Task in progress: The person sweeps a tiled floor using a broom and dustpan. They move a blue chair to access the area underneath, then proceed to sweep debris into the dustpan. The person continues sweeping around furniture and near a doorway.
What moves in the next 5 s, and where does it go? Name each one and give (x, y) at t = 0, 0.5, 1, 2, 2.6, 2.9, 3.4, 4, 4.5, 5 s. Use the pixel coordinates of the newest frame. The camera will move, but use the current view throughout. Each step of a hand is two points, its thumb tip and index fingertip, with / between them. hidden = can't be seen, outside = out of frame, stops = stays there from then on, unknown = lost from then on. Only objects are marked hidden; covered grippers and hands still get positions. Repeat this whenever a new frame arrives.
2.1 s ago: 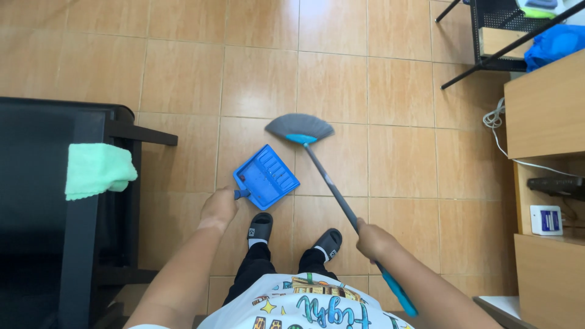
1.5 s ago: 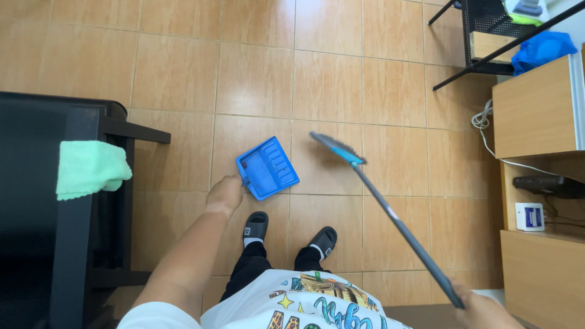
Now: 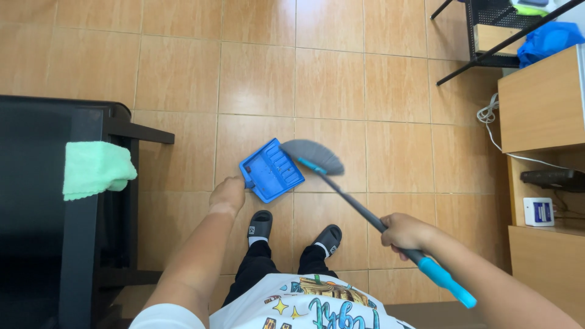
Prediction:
grey and turquoise broom: (346, 196) (383, 179) (360, 189) (420, 216) (371, 198) (343, 195) (389, 167) (340, 189) (440, 199) (385, 213)
blue long-handled dustpan: (271, 171) (272, 170) (272, 169) (263, 170) (264, 170) (265, 170) (264, 170) (271, 170) (287, 172) (299, 178)
left hand: (236, 186)/(239, 184) (239, 187)/(243, 184) (243, 186)/(245, 181) (222, 182)/(225, 177) (241, 169)/(241, 172) (243, 171)/(245, 171) (237, 172)/(236, 173) (233, 179)/(234, 176) (246, 178)/(245, 175) (260, 188)/(259, 186)
right hand: (387, 241)/(382, 236) (454, 249)/(448, 230) (432, 232)/(422, 211) (435, 216)/(439, 217) (376, 204)/(378, 201) (358, 204)/(360, 200) (457, 181)/(462, 177) (351, 195)/(352, 194) (517, 230)/(517, 227) (392, 216)/(393, 214)

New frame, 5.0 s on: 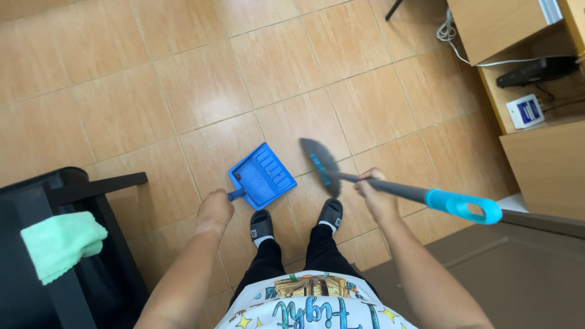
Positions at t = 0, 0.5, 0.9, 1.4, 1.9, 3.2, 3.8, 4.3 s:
grey and turquoise broom: (356, 180) (420, 184) (527, 219) (467, 213) (571, 212) (475, 133) (408, 121) (461, 81)
blue long-handled dustpan: (261, 177) (292, 165) (342, 159) (391, 153) (408, 140) (390, 104) (341, 82) (342, 67)
left hand: (224, 203)/(225, 200) (257, 184)/(255, 182) (306, 172)/(303, 170) (356, 160)/(352, 159) (369, 149)/(362, 148) (372, 120)/(366, 117) (319, 95)/(316, 94) (326, 74)/(323, 71)
right hand: (364, 181)/(364, 178) (497, 214)/(495, 208) (556, 242)/(560, 240) (495, 232)/(496, 228) outside (507, 167)/(513, 164) (408, 131)/(410, 128) (503, 120)/(509, 117)

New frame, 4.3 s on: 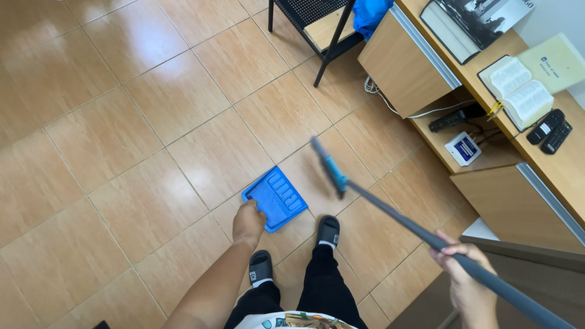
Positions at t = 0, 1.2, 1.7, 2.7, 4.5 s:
grey and turquoise broom: (388, 210) (386, 92) (371, 115) (378, 157) (363, 164)
blue long-handled dustpan: (275, 198) (316, 125) (314, 121) (313, 127) (229, 254)
left hand: (260, 212)/(257, 206) (303, 155)/(293, 147) (304, 153)/(296, 143) (301, 156)/(292, 146) (227, 287)/(219, 277)
right hand: (438, 253)/(442, 253) (386, 110)/(386, 107) (367, 151)/(370, 153) (414, 219)/(413, 197) (413, 223)/(422, 225)

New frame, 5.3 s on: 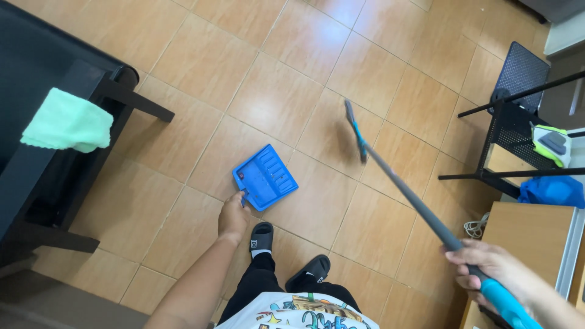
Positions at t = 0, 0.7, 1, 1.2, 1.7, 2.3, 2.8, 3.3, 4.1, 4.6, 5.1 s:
grey and turquoise broom: (399, 183) (353, 158) (407, 214) (410, 256) (448, 264) (486, 235) (461, 224) (419, 254) (453, 248) (354, 218) (343, 190)
blue long-handled dustpan: (265, 178) (267, 187) (299, 189) (323, 196) (356, 205) (350, 210) (345, 209) (329, 209) (303, 202) (243, 196) (240, 196)
left hand: (244, 207)/(241, 192) (245, 215)/(243, 199) (275, 214)/(273, 198) (296, 217)/(295, 202) (331, 223)/(329, 210) (319, 231)/(314, 214) (318, 228)/(312, 219) (319, 223)/(313, 217) (274, 216)/(272, 206) (232, 215)/(228, 207) (232, 214)/(227, 204)
right hand: (447, 250)/(441, 251) (405, 214)/(408, 214) (452, 289)/(455, 285) outside outside (483, 252)/(482, 244) (449, 239)/(459, 234) (430, 273)/(435, 268) (534, 295)/(531, 292) (392, 223)/(395, 222) (482, 196)/(482, 198)

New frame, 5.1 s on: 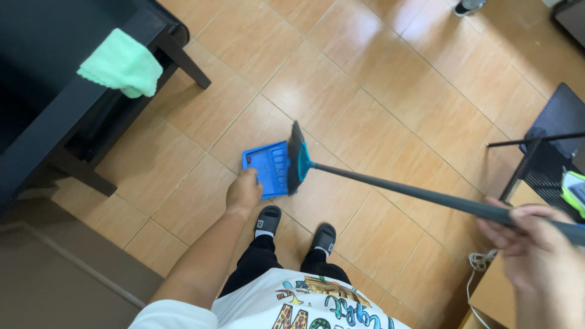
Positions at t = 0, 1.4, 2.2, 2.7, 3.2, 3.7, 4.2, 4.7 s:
grey and turquoise broom: (375, 182) (315, 215) (399, 296) (437, 280) (405, 302) outside outside outside
blue long-handled dustpan: (268, 170) (274, 309) (318, 328) (342, 328) outside outside outside outside
left hand: (257, 185)/(253, 175) outside outside outside outside outside outside outside
right hand: (519, 213)/(520, 215) (354, 224)/(354, 225) (487, 284)/(493, 280) (555, 254)/(577, 260) (427, 291)/(431, 294) outside outside outside

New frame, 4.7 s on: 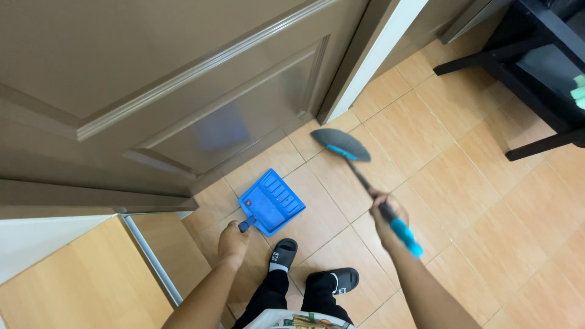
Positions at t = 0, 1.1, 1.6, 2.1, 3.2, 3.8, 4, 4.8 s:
grey and turquoise broom: (362, 180) (361, 209) (359, 220) (374, 215) (362, 227) (362, 225) (342, 232) (385, 232)
blue long-handled dustpan: (271, 203) (255, 210) (264, 206) (255, 214) (264, 207) (249, 218) (254, 216) (295, 244)
left hand: (247, 229)/(241, 224) (221, 232)/(217, 228) (229, 231)/(224, 227) (212, 236)/(207, 234) (219, 230)/(210, 226) (205, 234)/(199, 238) (217, 231)/(209, 234) (246, 301)/(237, 292)
right hand: (373, 208)/(376, 206) (382, 245)/(387, 242) (492, 275)/(505, 268) (420, 260)/(429, 255) (412, 260)/(423, 253) (425, 262)/(434, 256) (401, 262)/(410, 257) (479, 284)/(495, 284)

